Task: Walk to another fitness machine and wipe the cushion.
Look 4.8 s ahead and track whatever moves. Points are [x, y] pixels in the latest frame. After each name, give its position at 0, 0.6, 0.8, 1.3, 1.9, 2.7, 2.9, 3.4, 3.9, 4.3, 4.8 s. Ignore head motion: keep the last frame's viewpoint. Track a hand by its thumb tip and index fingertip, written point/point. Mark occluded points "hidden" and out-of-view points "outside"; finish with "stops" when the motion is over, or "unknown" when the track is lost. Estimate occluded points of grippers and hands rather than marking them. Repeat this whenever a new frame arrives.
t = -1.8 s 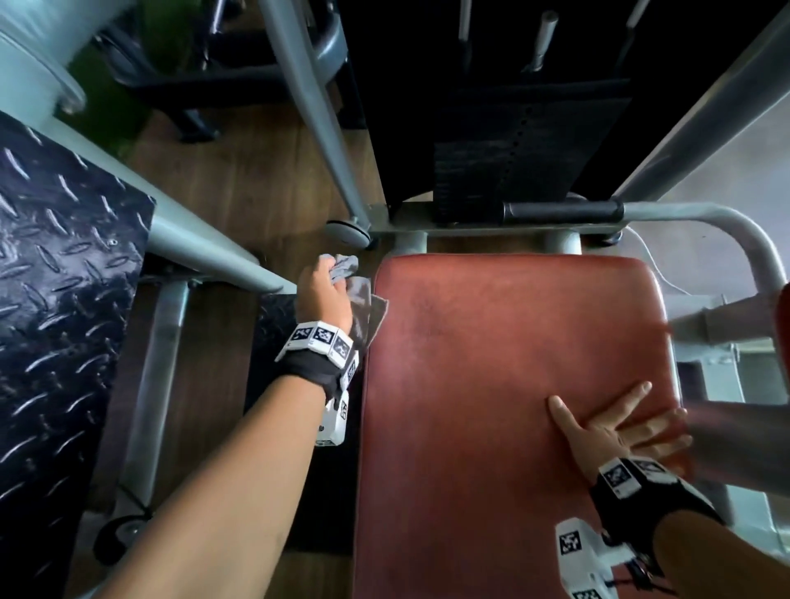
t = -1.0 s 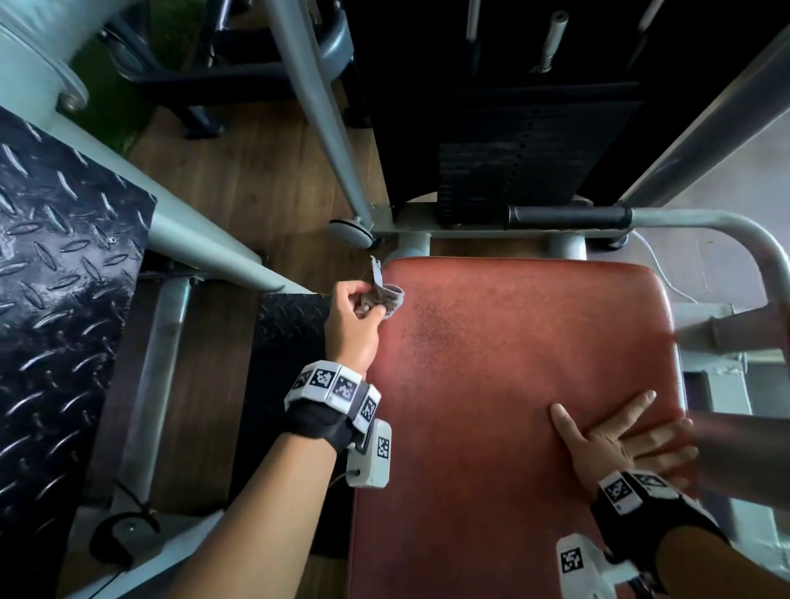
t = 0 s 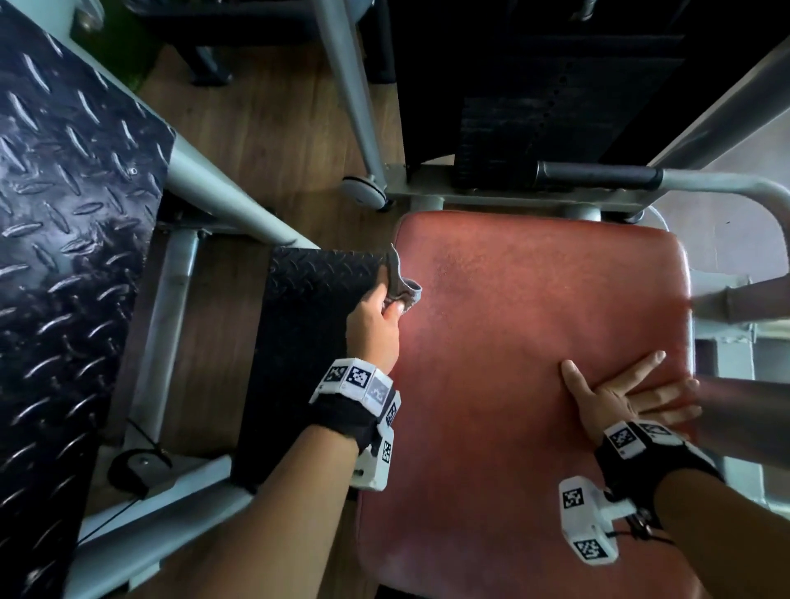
small gray cleaning cloth: [400, 283] [395, 334] [399, 307] [389, 378] [387, 385] [372, 509] [375, 517] [408, 594] outside outside [391, 455]
left hand: [397, 302]/[388, 269] [391, 354]/[377, 315] [389, 326]/[378, 287] [384, 404]/[371, 362] [382, 411]/[365, 368] [372, 536]/[348, 495] [379, 544]/[345, 511] outside/[417, 592] outside/[395, 592] outside/[391, 597] [425, 474]/[381, 438]
right hand: [560, 352]/[663, 348] [561, 358]/[658, 350] [560, 358]/[658, 349] [625, 472]/[702, 431] [625, 460]/[713, 432] [626, 457]/[706, 430] [634, 457]/[707, 433] [631, 460]/[707, 440] [630, 460]/[709, 442] [630, 458]/[707, 433] [628, 459]/[699, 432]

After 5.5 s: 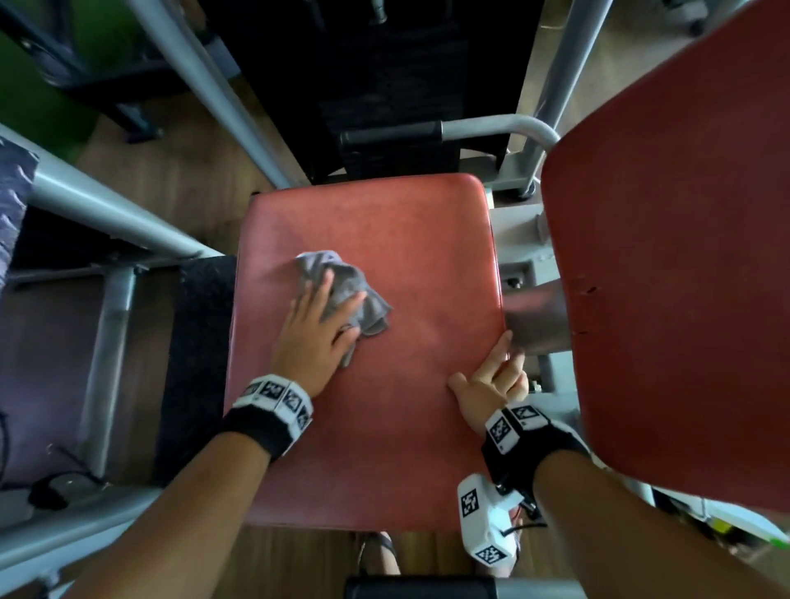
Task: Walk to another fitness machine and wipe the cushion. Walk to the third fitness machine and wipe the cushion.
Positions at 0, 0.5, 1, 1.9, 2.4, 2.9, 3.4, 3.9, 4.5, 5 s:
small gray cleaning cloth: [346, 296] [272, 368] [435, 363] [412, 425] [446, 445] hidden hidden hidden hidden hidden
left hand: [353, 328]/[356, 294] [318, 387]/[303, 351] [427, 409]/[448, 370] [334, 448]/[337, 405] [247, 474]/[247, 435] unknown
right hand: [456, 375]/[508, 336] [454, 374]/[512, 333] [492, 426]/[492, 394] [443, 425]/[461, 362] [456, 464]/[462, 410] unknown

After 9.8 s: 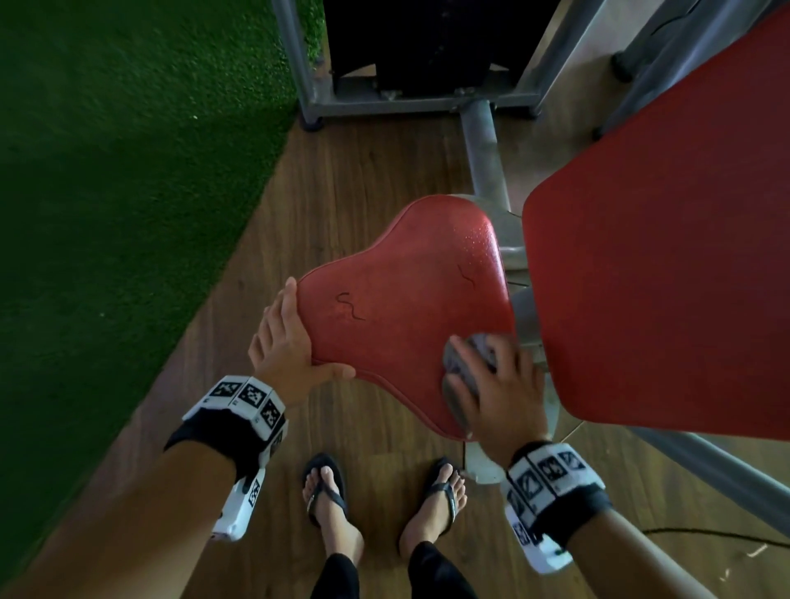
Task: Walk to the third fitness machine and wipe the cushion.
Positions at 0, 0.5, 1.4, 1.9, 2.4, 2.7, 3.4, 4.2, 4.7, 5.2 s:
small gray cleaning cloth: [467, 367] [444, 355] [455, 315] [442, 296] [433, 292] [463, 288] [450, 197] [472, 221] [482, 261] [487, 309]
right hand: [455, 374]/[461, 338] [451, 373]/[467, 320] [453, 329]/[457, 293] [443, 313]/[455, 264] [416, 315]/[447, 267] [446, 291]/[489, 261] [451, 207]/[476, 197] [469, 230]/[497, 221] [476, 273]/[508, 258] [478, 323]/[518, 297]

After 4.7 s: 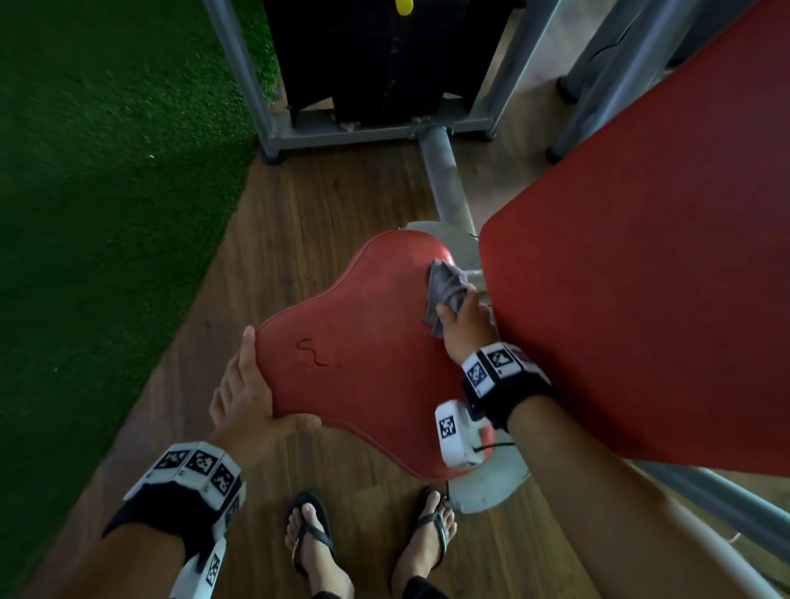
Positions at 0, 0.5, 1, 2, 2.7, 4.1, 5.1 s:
small gray cleaning cloth: [446, 293] [453, 341] [466, 410] [353, 390] [313, 376] [366, 262] [335, 297]
left hand: [324, 419]/[241, 325] [321, 422]/[242, 327] [323, 421]/[243, 326] [307, 420]/[237, 337] [290, 424]/[232, 339] [295, 415]/[226, 339] [295, 415]/[233, 347]
right hand: [440, 306]/[471, 287] [446, 357]/[483, 327] [455, 428]/[495, 397] [342, 410]/[342, 360] [310, 392]/[303, 344] [356, 242]/[355, 248] [309, 288]/[312, 293]

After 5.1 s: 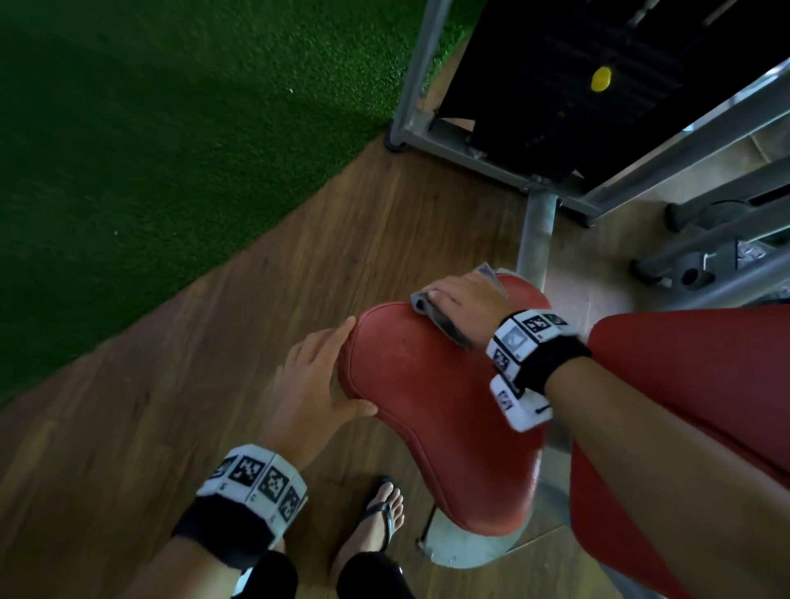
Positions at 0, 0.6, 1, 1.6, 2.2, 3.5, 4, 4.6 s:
small gray cleaning cloth: [444, 311] [426, 327] [396, 331] [410, 320] [379, 331] [429, 444] [445, 454] [479, 424]
left hand: [378, 405]/[353, 315] [365, 398]/[345, 330] [327, 362]/[330, 330] [419, 325]/[421, 289] [382, 325]/[374, 288] [438, 441]/[400, 410] [455, 462]/[418, 423] [508, 434]/[507, 380]
right hand: [430, 293]/[421, 296] [414, 324]/[410, 283] [381, 352]/[384, 297] [492, 460]/[536, 419] [497, 469]/[538, 421] [510, 484]/[533, 434] [514, 486]/[538, 440] [533, 518]/[541, 479]

